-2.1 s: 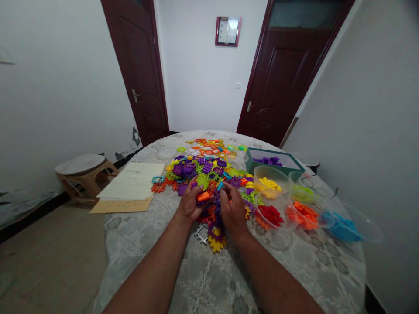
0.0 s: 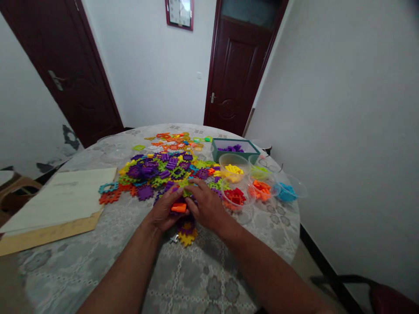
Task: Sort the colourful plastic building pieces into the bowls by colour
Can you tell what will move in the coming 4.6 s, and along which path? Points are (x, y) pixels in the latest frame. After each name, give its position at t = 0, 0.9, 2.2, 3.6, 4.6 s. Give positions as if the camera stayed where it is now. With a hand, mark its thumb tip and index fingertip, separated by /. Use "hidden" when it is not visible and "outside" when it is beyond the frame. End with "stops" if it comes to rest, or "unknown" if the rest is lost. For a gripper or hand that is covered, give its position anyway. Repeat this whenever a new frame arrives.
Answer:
solid lime green gear: (185, 186) (260, 160) hidden hidden hidden
open lime green gear: hidden (186, 188) (193, 197) hidden hidden
purple building piece: hidden hidden (183, 205) (179, 198) (229, 147)
left hand: (185, 191)/(185, 187) (180, 185)/(186, 181) (188, 192)/(194, 188) (177, 183)/(186, 195) (172, 180)/(185, 184)
right hand: (187, 199)/(182, 189) (265, 159)/(264, 154) (201, 192)/(200, 193) (184, 201)/(176, 190) (232, 149)/(231, 146)

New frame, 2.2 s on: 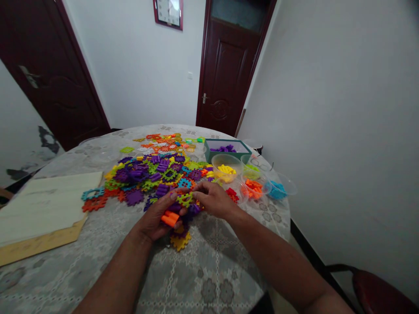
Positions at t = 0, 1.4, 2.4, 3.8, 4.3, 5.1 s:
purple building piece: (175, 208) (171, 202) (221, 148) hidden hidden hidden
open orange gear: hidden hidden (169, 197) (171, 198) (178, 203) (256, 178)
left hand: (180, 196)/(186, 190) (168, 186)/(178, 198) (163, 183)/(176, 187) (169, 188)/(179, 185) (184, 200)/(187, 189) (181, 201)/(183, 192)
right hand: (193, 194)/(192, 196) (176, 205)/(166, 194) (224, 150)/(223, 147) (255, 176)/(253, 170) (184, 213)/(177, 198) (261, 181)/(259, 174)

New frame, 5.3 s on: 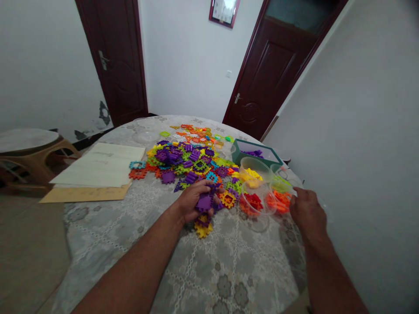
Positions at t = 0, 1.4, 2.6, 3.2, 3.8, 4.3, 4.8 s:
solid purple square gear: (204, 203) (236, 180) hidden hidden hidden hidden hidden
purple double-tube piece: hidden (202, 199) (198, 196) (199, 195) (205, 191) (256, 146) hidden
left hand: (213, 190)/(213, 185) (212, 185)/(212, 181) (195, 171)/(207, 179) (195, 171)/(206, 178) (200, 171)/(215, 177) (187, 166)/(198, 172) (192, 168)/(195, 169)
right hand: (292, 195)/(292, 188) (240, 181)/(237, 172) (238, 180)/(233, 176) (232, 170)/(227, 168) (209, 195)/(204, 190) (261, 148)/(259, 142) (214, 200)/(219, 185)

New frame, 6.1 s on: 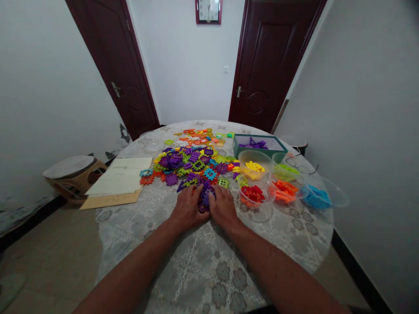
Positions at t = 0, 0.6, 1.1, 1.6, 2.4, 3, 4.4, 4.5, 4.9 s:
flat purple gear: hidden hidden hidden hidden hidden hidden (257, 134) (246, 142) hidden
red square window gear: hidden hidden hidden (189, 205) (201, 199) (201, 198) (207, 195) hidden hidden
left hand: (208, 211)/(205, 186) (207, 200)/(212, 180) (201, 192)/(207, 177) (201, 176)/(197, 167) (199, 180)/(211, 182) (198, 177)/(211, 176) (211, 183)/(212, 173) (212, 184)/(211, 173) (214, 188)/(214, 175)
right hand: (211, 194)/(211, 186) (216, 185)/(211, 182) (215, 185)/(212, 179) (214, 187)/(212, 179) (215, 187)/(212, 175) (217, 185)/(214, 182) (259, 143)/(259, 139) (251, 149)/(250, 145) (211, 185)/(210, 181)

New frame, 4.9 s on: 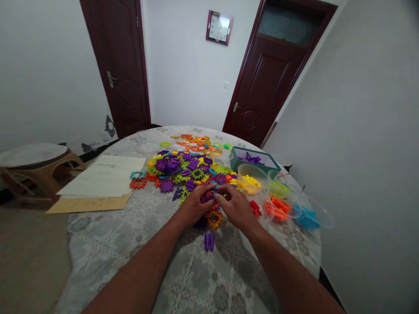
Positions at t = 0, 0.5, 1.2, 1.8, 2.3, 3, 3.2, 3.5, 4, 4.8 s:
open purple gear: (209, 195) (223, 186) hidden hidden hidden hidden hidden hidden hidden hidden
open orange gear: hidden (207, 195) (204, 192) (204, 189) (200, 188) (207, 193) (208, 197) (213, 191) (236, 191) (285, 199)
solid yellow gear: hidden hidden hidden (206, 196) (205, 194) (211, 201) (210, 206) (211, 203) (207, 197) (211, 193)
left hand: (217, 200)/(217, 186) (218, 199)/(212, 182) (218, 197)/(211, 184) (216, 201)/(210, 179) (215, 199)/(208, 178) (218, 208)/(216, 183) (218, 214)/(217, 183) (218, 210)/(216, 182) (216, 203)/(216, 190) (214, 201)/(212, 187)
right hand: (216, 197)/(214, 192) (230, 188)/(228, 188) (246, 171)/(242, 170) (212, 199)/(209, 192) (225, 190)/(224, 189) (224, 186)/(218, 182) (213, 198)/(207, 195) (218, 192)/(215, 192) (241, 189)/(240, 185) (295, 198)/(291, 192)

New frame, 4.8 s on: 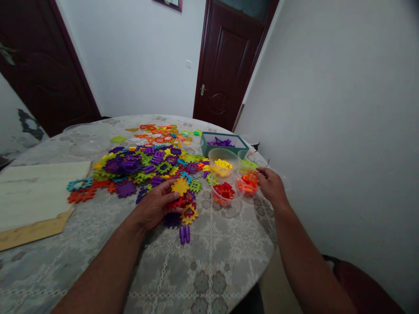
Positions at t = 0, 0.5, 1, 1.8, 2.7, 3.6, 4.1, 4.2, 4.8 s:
solid yellow gear: (180, 187) (181, 195) (182, 196) (211, 169) hidden hidden hidden hidden hidden
red square window gear: (180, 201) (176, 210) (178, 211) (181, 198) (182, 201) (223, 184) (223, 184) hidden hidden
purple lattice gear: hidden hidden hidden hidden hidden (185, 195) (191, 194) (198, 194) hidden
left hand: (183, 195)/(181, 180) (188, 198)/(187, 196) (189, 199)/(187, 197) (183, 198)/(183, 178) (182, 193)/(187, 184) (186, 196)/(185, 194) (183, 191)/(182, 185) (179, 188)/(178, 185) (160, 183)/(163, 180)
right hand: (260, 174)/(257, 169) (205, 192)/(201, 183) (186, 202)/(182, 198) (214, 169)/(211, 164) (193, 200)/(191, 196) (196, 199)/(191, 190) (201, 195)/(195, 192) (207, 192)/(200, 191) (201, 194)/(196, 182)

